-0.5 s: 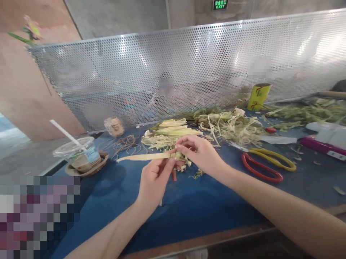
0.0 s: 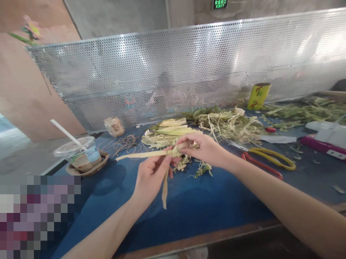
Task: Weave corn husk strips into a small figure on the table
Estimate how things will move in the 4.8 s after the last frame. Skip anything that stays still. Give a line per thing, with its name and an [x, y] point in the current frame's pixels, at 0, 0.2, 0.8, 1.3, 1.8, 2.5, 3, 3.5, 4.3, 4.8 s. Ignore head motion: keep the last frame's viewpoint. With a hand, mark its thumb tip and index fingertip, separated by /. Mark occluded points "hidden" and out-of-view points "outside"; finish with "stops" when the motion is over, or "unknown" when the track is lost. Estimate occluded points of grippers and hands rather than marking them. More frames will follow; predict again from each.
woven corn husk strips: [172, 153] [172, 157] [167, 155] [163, 153] [167, 153] [172, 157] [176, 156] [176, 150] [179, 147] [174, 155]
left hand: [174, 155]/[177, 157] [175, 154]/[176, 157] [172, 155]/[171, 157] [166, 153]/[164, 152] [161, 150]/[162, 144] [167, 160]/[167, 141] [168, 157]/[166, 164] [161, 151]/[164, 157] [182, 165]/[176, 158] [179, 160]/[176, 156]
right hand: [179, 150]/[177, 148] [182, 150]/[179, 152] [182, 151]/[180, 141] [183, 156]/[187, 162] [172, 166]/[169, 151] [170, 165]/[171, 152] [172, 161]/[174, 160] [178, 148]/[183, 153] [181, 141]/[172, 143] [175, 151]/[167, 152]

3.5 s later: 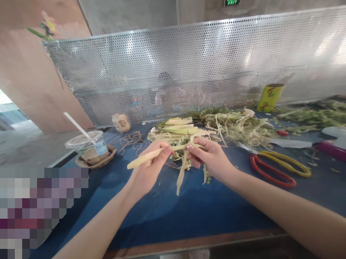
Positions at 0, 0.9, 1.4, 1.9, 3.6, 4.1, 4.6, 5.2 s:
woven corn husk strips: [185, 147] [188, 146] [183, 153] [184, 155] [182, 156] [184, 153] [190, 148] [180, 159]
left hand: [170, 148]/[172, 155] [191, 163]/[184, 156] [188, 158]/[185, 154] [192, 160]/[187, 159] [180, 160]/[178, 139] [183, 156]/[185, 139] [193, 172]/[176, 142] [179, 155]/[153, 126]
right hand: [188, 146]/[192, 151] [190, 139]/[180, 141] [184, 149]/[176, 149] [187, 146]/[181, 147] [179, 163]/[178, 165] [182, 159]/[185, 163] [187, 148]/[193, 154] [177, 165]/[179, 171]

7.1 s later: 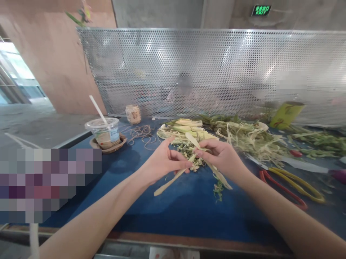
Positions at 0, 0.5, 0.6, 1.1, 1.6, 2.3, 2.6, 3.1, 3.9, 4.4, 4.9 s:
woven corn husk strips: [196, 153] [189, 148] [185, 149] [176, 135] [178, 140] [181, 144] [181, 145] [184, 145] [185, 147] [190, 152] [189, 153]
left hand: [194, 164]/[180, 138] [196, 158]/[194, 161] [193, 156]/[194, 158] [179, 142]/[182, 133] [178, 152]/[180, 141] [183, 141]/[187, 144] [183, 144]/[184, 142] [185, 147]/[185, 139] [185, 149]/[183, 146] [189, 155]/[190, 152] [189, 152]/[188, 164]
right hand: [195, 153]/[195, 150] [195, 147]/[182, 139] [190, 145]/[177, 134] [187, 135]/[166, 124] [189, 144]/[173, 134] [179, 158]/[181, 147] [184, 159]/[186, 146] [189, 149]/[189, 149] [191, 156]/[189, 147] [191, 151]/[198, 155] [189, 155]/[195, 154]

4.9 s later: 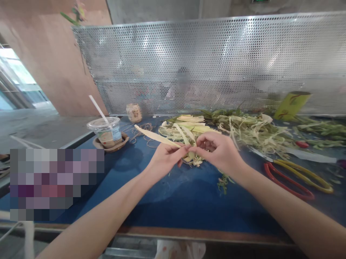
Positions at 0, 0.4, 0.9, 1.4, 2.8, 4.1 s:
left hand: [191, 147]/[190, 159] [190, 146]/[190, 157] [196, 150]/[195, 157] [191, 146]/[190, 156] [194, 154]/[195, 163] [192, 149]/[190, 162]
right hand: [191, 150]/[198, 149] [195, 142]/[195, 142] [193, 143]/[190, 142] [194, 145]/[191, 142] [193, 147]/[187, 152] [205, 145]/[186, 142]

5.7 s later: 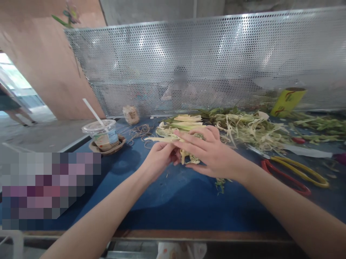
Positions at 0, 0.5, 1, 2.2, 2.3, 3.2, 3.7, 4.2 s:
woven corn husk strips: [177, 141] [175, 139] [186, 145] [189, 145] [190, 145] [190, 149] [192, 139] [189, 146]
left hand: [181, 142]/[180, 154] [173, 134]/[176, 141] [182, 140]/[182, 155] [194, 149]/[193, 147] [193, 149]/[193, 158] [188, 143]/[190, 136] [189, 147]/[188, 132] [182, 140]/[188, 147]
right hand: [189, 160]/[174, 145] [189, 165]/[173, 169] [192, 140]/[181, 141] [191, 139]/[194, 145] [193, 139]/[197, 144] [185, 157]/[185, 157] [192, 140]/[187, 137] [186, 149]/[184, 154]

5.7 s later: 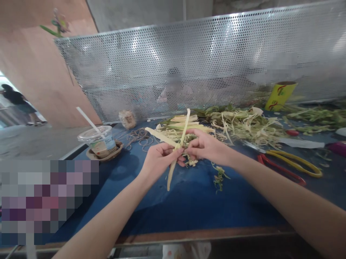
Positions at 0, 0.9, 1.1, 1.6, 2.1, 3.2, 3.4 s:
woven corn husk strips: [180, 147] [186, 148] [186, 147] [189, 140] [186, 144] [179, 142] [182, 145]
left hand: [185, 150]/[183, 152] [188, 153]/[174, 133] [188, 152]/[175, 135] [189, 153]/[180, 138] [192, 154]/[187, 138] [180, 142]/[179, 130] [181, 144]/[182, 132]
right hand: [184, 150]/[181, 134] [185, 156]/[179, 152] [182, 153]/[181, 150] [188, 134]/[190, 142] [185, 142]/[188, 139] [181, 149]/[180, 135] [182, 149]/[176, 141]

